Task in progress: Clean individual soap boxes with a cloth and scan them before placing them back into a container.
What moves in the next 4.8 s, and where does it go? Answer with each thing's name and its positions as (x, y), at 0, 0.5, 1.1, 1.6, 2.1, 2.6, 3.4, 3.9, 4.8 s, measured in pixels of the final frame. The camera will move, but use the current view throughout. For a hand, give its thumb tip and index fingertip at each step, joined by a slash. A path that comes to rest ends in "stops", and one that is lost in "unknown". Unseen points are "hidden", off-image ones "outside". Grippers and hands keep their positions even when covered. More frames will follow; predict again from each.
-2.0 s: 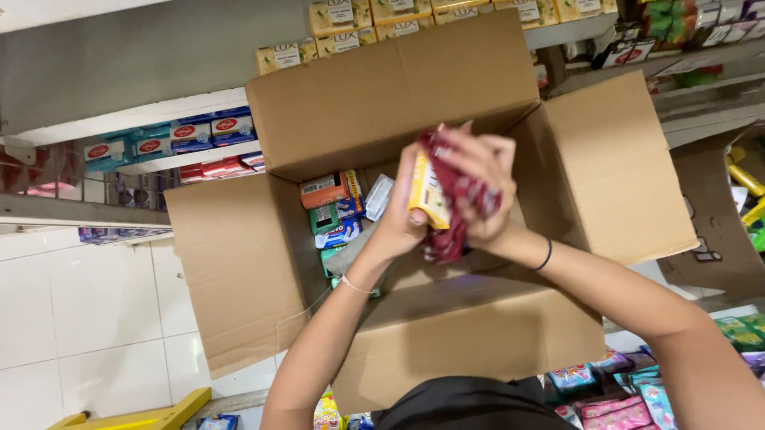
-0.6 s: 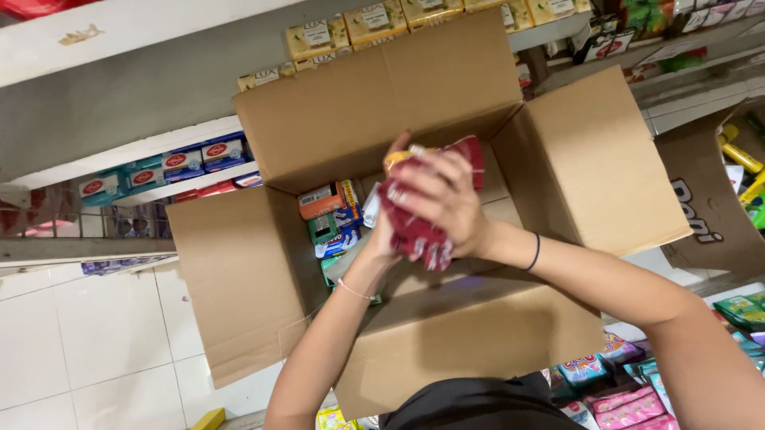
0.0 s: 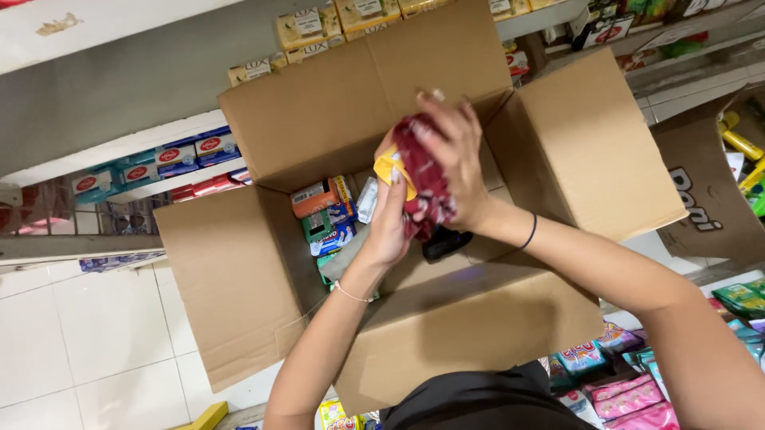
yellow Lux soap box: (393, 173) (428, 182) (421, 184) (389, 164) (438, 207) (351, 159) (379, 154) (344, 148) (311, 145)
red checked cloth: (424, 177) (456, 174) (454, 177) (438, 202) (462, 170) (439, 178) (385, 256) stops
black barcode scanner: (446, 244) (446, 244) (446, 244) (446, 244) (446, 244) (446, 244) (450, 216) (414, 213) (432, 251)
left hand: (393, 173)/(399, 130) (440, 200)/(397, 135) (437, 203)/(405, 125) (386, 156)/(403, 155) (443, 195)/(444, 197) (345, 150)/(371, 140) (339, 135)/(393, 128) (315, 126)/(351, 128) (293, 134)/(297, 126)
right hand: (409, 208)/(420, 132) (456, 194)/(430, 127) (427, 156)/(438, 129) (427, 170)/(435, 155) (466, 187)/(440, 127) (430, 153)/(432, 134) (440, 211)/(439, 204) (444, 236)/(428, 208) (453, 256)/(432, 236)

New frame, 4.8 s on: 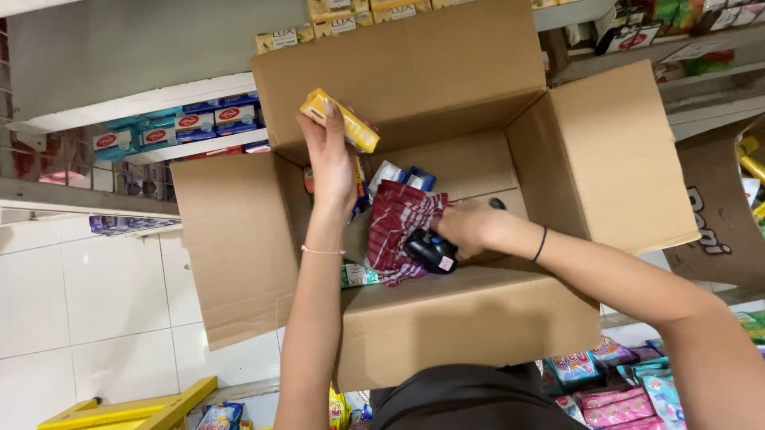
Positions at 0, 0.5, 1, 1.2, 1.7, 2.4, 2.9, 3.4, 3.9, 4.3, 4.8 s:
yellow Lux soap box: (341, 121) (347, 118) (389, 161) (406, 218) (405, 246) (406, 209) (360, 47) outside (292, 13) (287, 22) hidden
red checked cloth: (400, 229) (400, 229) (400, 229) (400, 229) (400, 229) (400, 229) (400, 229) (400, 229) (400, 229) (400, 229) (413, 263)
black barcode scanner: (445, 242) (469, 239) stops
large open cardboard box: (424, 203) (424, 203) (424, 203) (437, 209) (448, 203) (455, 210) (458, 220) (458, 222) (450, 223) (443, 224) (424, 200)
left hand: (326, 107)/(329, 102) (345, 122)/(325, 113) (352, 124)/(347, 107) (371, 120)/(338, 82) (409, 150)/(366, 94) (391, 137)/(366, 97) (386, 118)/(349, 74) (379, 112)/(327, 63) (378, 116)/(326, 65) (356, 110)/(316, 71) (311, 122)/(315, 111)
right hand: (464, 250)/(445, 229) (379, 158)/(389, 120) (390, 183)/(408, 148) (412, 232)/(427, 202) (412, 263)/(426, 231) (418, 222)/(434, 200) (380, 58)/(376, 18) outside (301, 8)/outside (319, 31)/(311, 17) (417, 253)/(388, 233)

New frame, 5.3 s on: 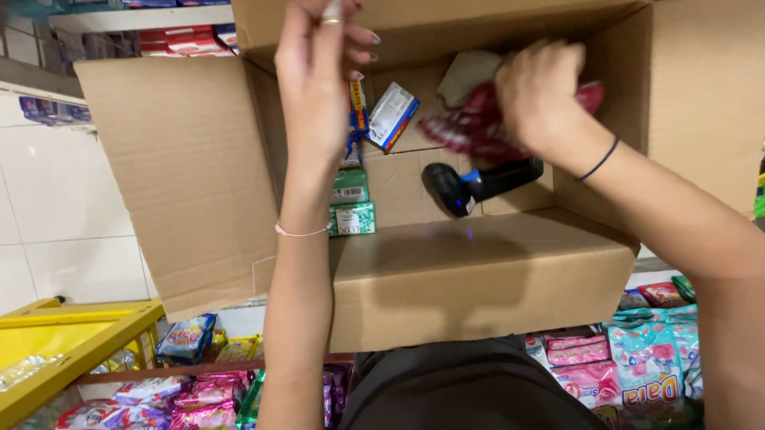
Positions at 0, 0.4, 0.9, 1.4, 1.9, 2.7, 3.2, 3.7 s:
red checked cloth: (490, 125) (488, 116) (514, 178) stops
grey-green cloth: (466, 75) (480, 58) (493, 122) (493, 122) (493, 122) (458, 116) (483, 99) (516, 66)
blue Lux soap box: (469, 99) (479, 81) (490, 61) (473, 56) (524, 65) (416, 61) (350, 12) (462, 64)
blue and white Nuvo soap pack: (391, 116) (403, 94) (403, 85) (412, 95) (423, 64) (422, 79) (421, 96) (421, 96)
left hand: (336, 15)/(348, 10) (401, 120)/(372, 82) (385, 99)/(379, 75) (415, 122)/(391, 91) (393, 44)/(399, 67) (367, 6)/(437, 3) outside (490, 119)/outside
right hand: (522, 98)/(525, 97) (491, 138)/(494, 92) (527, 75)/(517, 53) (500, 63)/(498, 43) (522, 54)/(529, 59) (456, 148)/(449, 141) (481, 77)/(462, 64) (482, 79)/(497, 11)

